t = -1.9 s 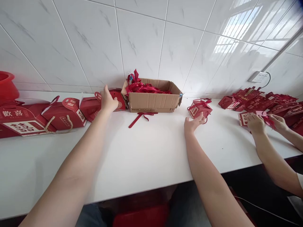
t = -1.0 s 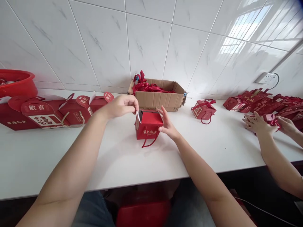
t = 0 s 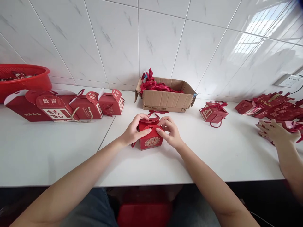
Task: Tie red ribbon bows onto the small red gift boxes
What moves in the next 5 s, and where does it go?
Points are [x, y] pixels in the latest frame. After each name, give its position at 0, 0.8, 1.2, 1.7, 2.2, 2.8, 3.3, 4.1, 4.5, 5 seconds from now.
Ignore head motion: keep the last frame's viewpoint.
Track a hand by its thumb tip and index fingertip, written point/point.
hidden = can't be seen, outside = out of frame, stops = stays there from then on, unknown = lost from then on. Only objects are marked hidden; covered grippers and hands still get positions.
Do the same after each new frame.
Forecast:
red satin ribbon: hidden hidden hidden [207, 63] [191, 134] [187, 139] [166, 132] [162, 132] [164, 143] [168, 137]
right hand: [156, 129]/[158, 128] [156, 85]/[152, 85] unknown

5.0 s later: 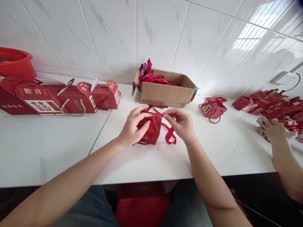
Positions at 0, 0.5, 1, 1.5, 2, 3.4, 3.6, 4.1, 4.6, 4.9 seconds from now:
small red gift box with gold emblem: [151, 129] [151, 129] [153, 132] [153, 133] [151, 137] [151, 142] [150, 142] [151, 140] [151, 144] [151, 144]
red satin ribbon: [169, 132] [170, 135] [169, 138] [167, 137] [164, 139] [164, 139] [162, 138] [157, 129] [150, 125] [148, 124]
left hand: [150, 121]/[154, 117] [150, 120]/[155, 117] [153, 123]/[155, 122] [153, 123]/[156, 121] [151, 122]/[154, 123] [149, 116]/[151, 115] [147, 113]/[150, 116] [145, 111]/[143, 114] [130, 104]/[129, 106] [123, 101]/[122, 103]
right hand: [165, 115]/[165, 115] [162, 120]/[164, 120] [160, 120]/[161, 119] [160, 121]/[160, 120] [165, 112]/[157, 119] [156, 125]/[151, 124] [156, 125]/[151, 124] [164, 120]/[154, 112] [159, 138]/[155, 132] [158, 139]/[157, 136]

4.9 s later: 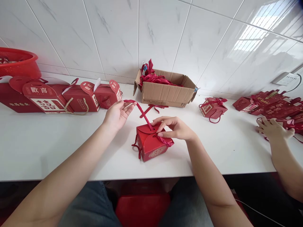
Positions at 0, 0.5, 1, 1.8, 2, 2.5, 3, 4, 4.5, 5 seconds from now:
small red gift box with gold emblem: [151, 141] [153, 142] [151, 135] [157, 125] [157, 125] [157, 126] [157, 126] [159, 127] [160, 130] [158, 132]
red satin ribbon: [148, 122] [146, 122] [154, 131] [154, 140] [146, 138] [149, 112] [147, 111] [170, 107] [171, 81] [173, 77]
left hand: [125, 100]/[124, 102] [118, 101]/[117, 100] [135, 105]/[129, 100] [149, 132]/[145, 129] [146, 128]/[143, 127] [118, 100]/[122, 101] [75, 87]/[96, 90] [148, 46]/[145, 46] [175, 33]/[167, 40] [188, 27]/[177, 35]
right hand: [159, 136]/[157, 134] [159, 138]/[157, 136] [156, 130]/[157, 131] [163, 111]/[166, 123] [166, 109]/[167, 112] [179, 104]/[179, 105] [182, 103]/[183, 105] [200, 67]/[201, 67] [186, 37]/[180, 48] [187, 35]/[181, 42]

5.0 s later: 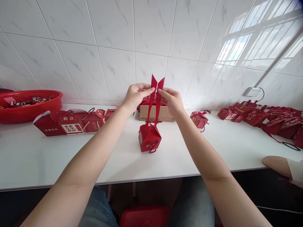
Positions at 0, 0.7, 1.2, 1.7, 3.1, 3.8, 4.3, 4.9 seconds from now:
red satin ribbon: [155, 107] [156, 102] [155, 103] [156, 104] [155, 108] [152, 131] [152, 134] [153, 134]
left hand: [157, 88]/[154, 89] [160, 92]/[156, 90] [156, 96]/[156, 93] [155, 107]/[154, 107] [161, 96]/[159, 101] [122, 120]/[119, 124] [123, 130]/[119, 124] [151, 134]/[150, 134]
right hand: [158, 90]/[157, 91] [156, 92]/[155, 98] [155, 89]/[153, 97] [155, 93]/[153, 99] [158, 104]/[153, 107] [188, 133]/[187, 138] [188, 131]/[188, 129] [157, 135]/[158, 137]

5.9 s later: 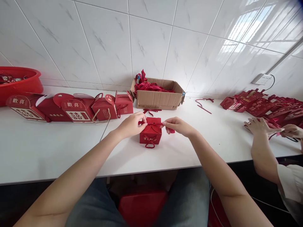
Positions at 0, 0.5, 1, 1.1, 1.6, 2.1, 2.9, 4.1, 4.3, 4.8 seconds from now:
left hand: [147, 124]/[144, 125] [146, 123]/[144, 124] [153, 119]/[152, 116] [154, 117]/[154, 117] [155, 113]/[155, 117] [153, 115]/[150, 121] [151, 117]/[152, 114] [150, 122]/[150, 123] [150, 121]/[150, 123] [153, 122]/[161, 113]
right hand: [162, 123]/[162, 130] [164, 119]/[166, 124] [159, 118]/[153, 115] [159, 119]/[153, 115] [159, 118]/[158, 118] [154, 119]/[152, 119] [155, 120]/[155, 120] [157, 122]/[160, 124] [157, 122]/[161, 122] [159, 124]/[154, 124]

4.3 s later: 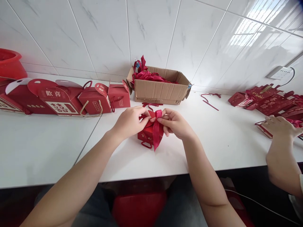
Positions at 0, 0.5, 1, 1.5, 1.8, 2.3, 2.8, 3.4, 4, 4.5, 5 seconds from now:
small red gift box with gold emblem: [150, 132] [152, 134] [153, 133] [152, 134] [153, 134] [149, 136] [148, 137] [149, 136] [146, 138] [149, 134] [150, 134]
left hand: [149, 118]/[149, 119] [152, 119]/[162, 108] [160, 104]/[161, 100] [153, 118]/[151, 118] [151, 121]/[149, 120] [154, 121]/[151, 123] [154, 120]/[151, 122] [152, 121]/[149, 122] [150, 125]/[149, 125] [147, 121]/[149, 121] [146, 122]/[149, 122]
right hand: [157, 120]/[162, 119] [159, 121]/[153, 121] [154, 120]/[152, 126] [155, 121]/[156, 119] [156, 122]/[164, 117] [154, 126]/[160, 122] [156, 123]/[152, 119] [153, 123]/[152, 127] [151, 123]/[149, 125] [159, 118]/[156, 111] [171, 113]/[167, 111]

